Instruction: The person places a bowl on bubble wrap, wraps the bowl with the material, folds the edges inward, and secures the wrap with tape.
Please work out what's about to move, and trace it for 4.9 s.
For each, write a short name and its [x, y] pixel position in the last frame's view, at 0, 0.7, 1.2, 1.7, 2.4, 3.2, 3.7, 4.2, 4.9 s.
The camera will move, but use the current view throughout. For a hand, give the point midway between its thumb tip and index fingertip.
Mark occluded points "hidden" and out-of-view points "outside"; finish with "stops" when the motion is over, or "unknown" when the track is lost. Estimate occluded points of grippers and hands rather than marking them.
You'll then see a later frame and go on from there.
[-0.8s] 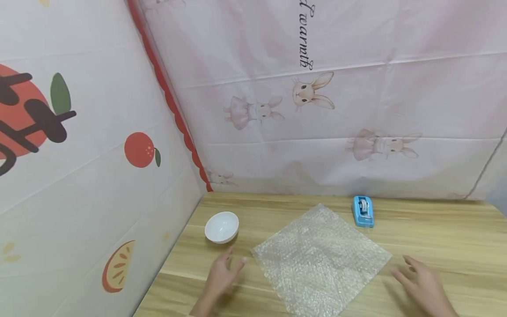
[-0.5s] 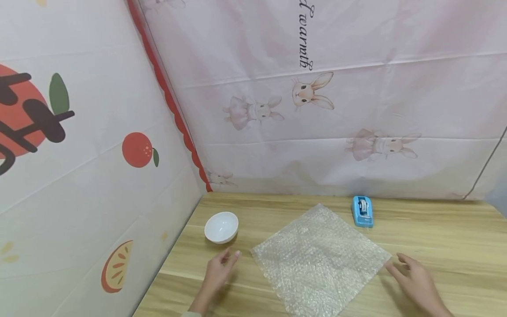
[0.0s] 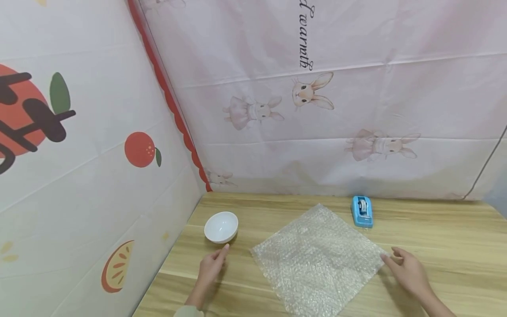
white bowl: [222, 228] [222, 228] [222, 228] [222, 228] [221, 228] [223, 228] [229, 229] [239, 228] [260, 226]
left hand: [223, 249] [211, 243] [210, 241] [212, 240] [213, 238] [213, 238] [218, 238] [227, 238] [247, 237]

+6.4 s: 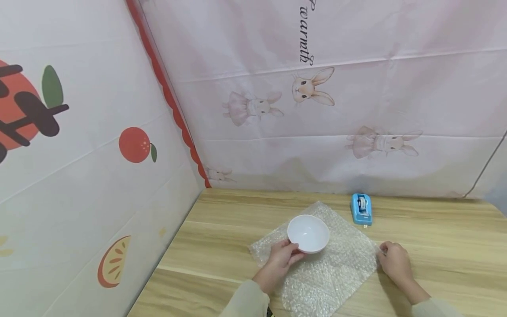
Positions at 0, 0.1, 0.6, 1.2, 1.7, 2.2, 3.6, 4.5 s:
right hand: [377, 250] [377, 251] [377, 251] [377, 251] [376, 248] [368, 250] [341, 235] [330, 249]

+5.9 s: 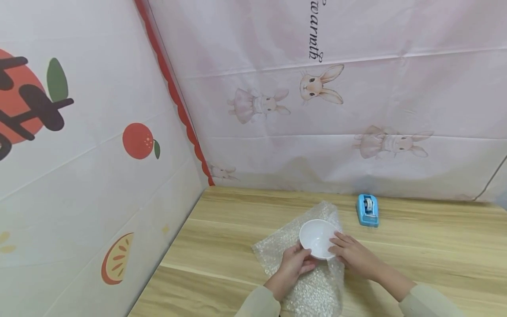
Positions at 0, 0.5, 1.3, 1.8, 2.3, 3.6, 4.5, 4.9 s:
left hand: [304, 247] [305, 247] [272, 235] [244, 234] [251, 238] [261, 230] [277, 221] [288, 219]

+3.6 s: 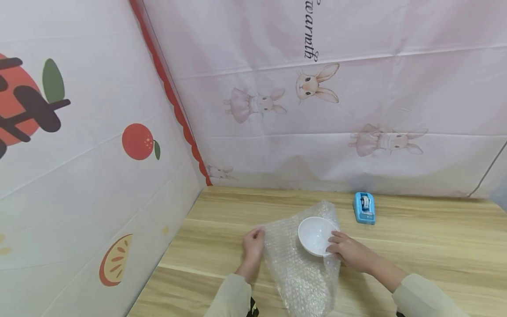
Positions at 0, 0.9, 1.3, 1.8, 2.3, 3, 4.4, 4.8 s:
left hand: [259, 229] [275, 219] [285, 217] [294, 219] [303, 229] [304, 247] [302, 252] [300, 254]

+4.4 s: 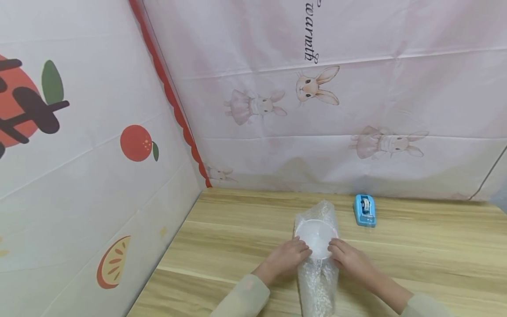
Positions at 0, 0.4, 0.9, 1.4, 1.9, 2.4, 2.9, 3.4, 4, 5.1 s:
clear bubble wrap sheet: [318, 259] [316, 259] [317, 258] [318, 255] [318, 254] [319, 251] [318, 245] [318, 239] stops
left hand: [302, 254] [300, 256] [303, 265] [308, 264] [306, 259] [305, 254] [304, 250] [304, 237] [300, 235] [313, 248]
right hand: [324, 252] [329, 259] [323, 268] [323, 272] [322, 270] [325, 271] [323, 271] [326, 254] [332, 251] [331, 248]

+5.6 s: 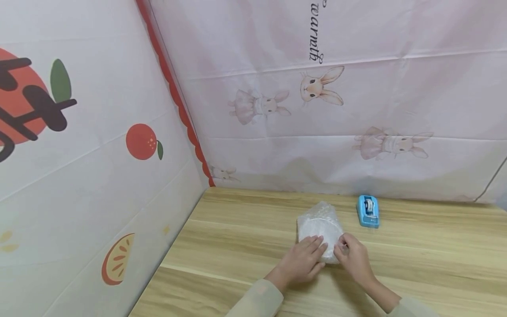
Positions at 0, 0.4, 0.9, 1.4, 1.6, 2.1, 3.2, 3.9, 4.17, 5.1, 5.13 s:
white bowl: [321, 240] [321, 239] [321, 239] [321, 238] [321, 238] [322, 238] [322, 240] [323, 245] [323, 247] [328, 263] [328, 263]
clear bubble wrap sheet: [321, 234] [321, 234] [321, 234] [321, 234] [321, 234] [322, 234] [322, 236] [325, 240] [325, 243] [331, 257] [331, 258]
left hand: [321, 253] [324, 258] [326, 257] [327, 256] [326, 256] [324, 257] [324, 259] [325, 265] [324, 270] [325, 288] [325, 288]
right hand: [335, 247] [334, 243] [336, 238] [341, 236] [339, 236] [337, 238] [336, 238] [342, 235] [343, 232] [346, 229] [346, 229]

